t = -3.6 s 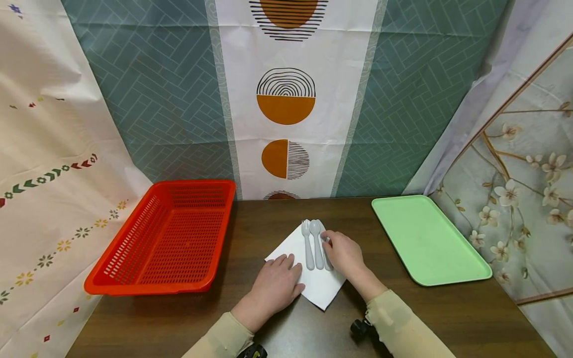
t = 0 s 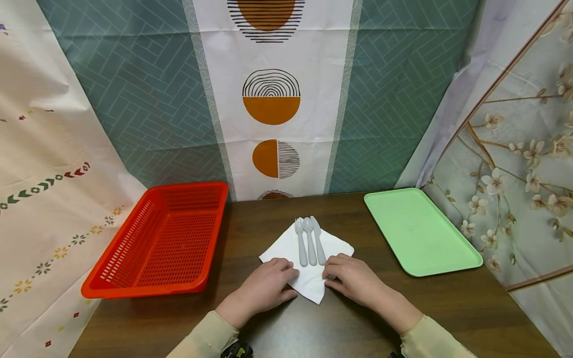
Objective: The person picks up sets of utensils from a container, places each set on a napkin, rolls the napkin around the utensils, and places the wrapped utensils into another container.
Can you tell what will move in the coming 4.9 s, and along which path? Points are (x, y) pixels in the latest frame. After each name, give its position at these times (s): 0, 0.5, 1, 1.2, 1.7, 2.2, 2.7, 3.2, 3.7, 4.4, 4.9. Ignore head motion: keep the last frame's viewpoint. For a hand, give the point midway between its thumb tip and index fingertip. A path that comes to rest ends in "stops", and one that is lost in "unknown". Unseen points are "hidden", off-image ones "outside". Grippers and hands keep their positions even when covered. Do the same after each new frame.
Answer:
white paper napkin: (306, 261) (307, 257) (306, 249) (306, 249) (307, 249) (307, 249) (308, 249) (309, 249) (307, 242) stops
left hand: (294, 286) (294, 282) (288, 266) (288, 262) (288, 255) (288, 253) (289, 253) (292, 250) (310, 262) (319, 271) unknown
right hand: (323, 284) (321, 274) (322, 263) (324, 262) (326, 256) (325, 254) (325, 254) (325, 252) (325, 251) (326, 252) (335, 254)

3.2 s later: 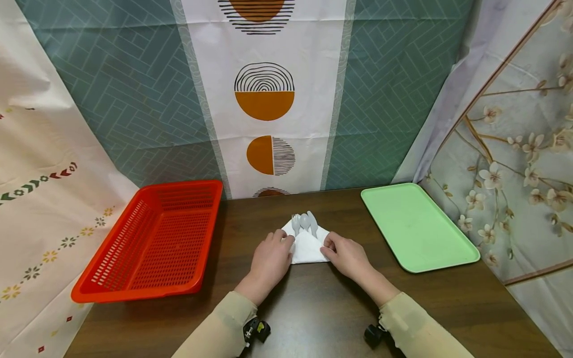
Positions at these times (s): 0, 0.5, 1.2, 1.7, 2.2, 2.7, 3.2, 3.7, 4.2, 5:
white paper napkin: (305, 247) (303, 240) (301, 242) (302, 242) (302, 242) (302, 242) (302, 242) (300, 242) (299, 242) (294, 241)
left hand: (289, 248) (306, 260) (316, 269) unknown
right hand: (322, 249) (322, 249) (323, 250) (332, 252) (335, 250) (335, 251) (335, 252) (331, 253) (330, 250) (315, 249)

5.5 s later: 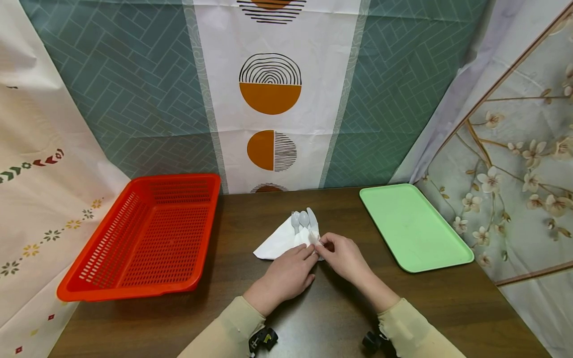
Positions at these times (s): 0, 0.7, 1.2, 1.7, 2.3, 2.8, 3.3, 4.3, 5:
left hand: (313, 265) (313, 263) (302, 253) (297, 247) (303, 255) (299, 258) (298, 258) (301, 263) (302, 263)
right hand: (315, 248) (314, 248) (312, 251) (311, 255) (312, 260) (313, 263) (309, 260) (309, 247) (308, 246)

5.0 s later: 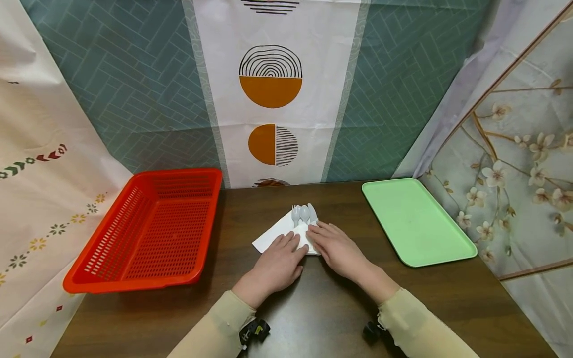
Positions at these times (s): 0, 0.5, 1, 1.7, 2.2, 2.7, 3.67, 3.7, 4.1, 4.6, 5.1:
left hand: (303, 258) (297, 256) (298, 255) (295, 255) (275, 241) (265, 240) (269, 245) (269, 245) (273, 245) (278, 250) (286, 244)

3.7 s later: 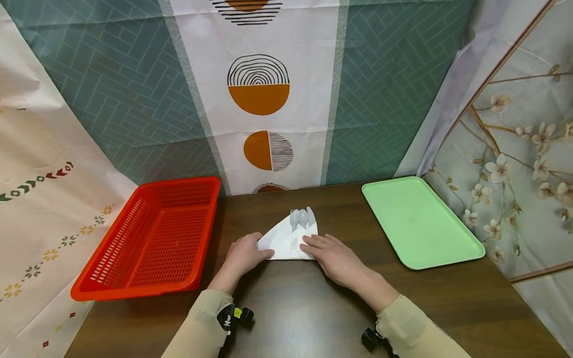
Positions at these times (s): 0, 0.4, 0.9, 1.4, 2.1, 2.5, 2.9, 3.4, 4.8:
white paper napkin: (289, 241) (289, 240) (290, 239) (295, 238) (301, 234) (303, 232) (303, 232) (302, 233) (305, 236)
left hand: (266, 250) (270, 249) (276, 254) (281, 248) (296, 249) (300, 250) (301, 250) (302, 250) (305, 256)

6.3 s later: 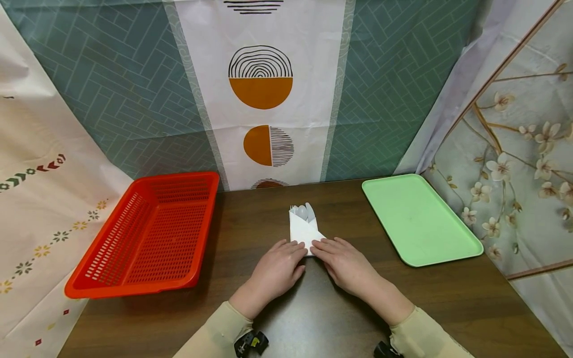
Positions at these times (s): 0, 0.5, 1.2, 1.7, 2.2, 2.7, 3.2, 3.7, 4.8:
left hand: (303, 259) (303, 262) (303, 261) (303, 260) (303, 263) (298, 253) (289, 245) (294, 245) (298, 241)

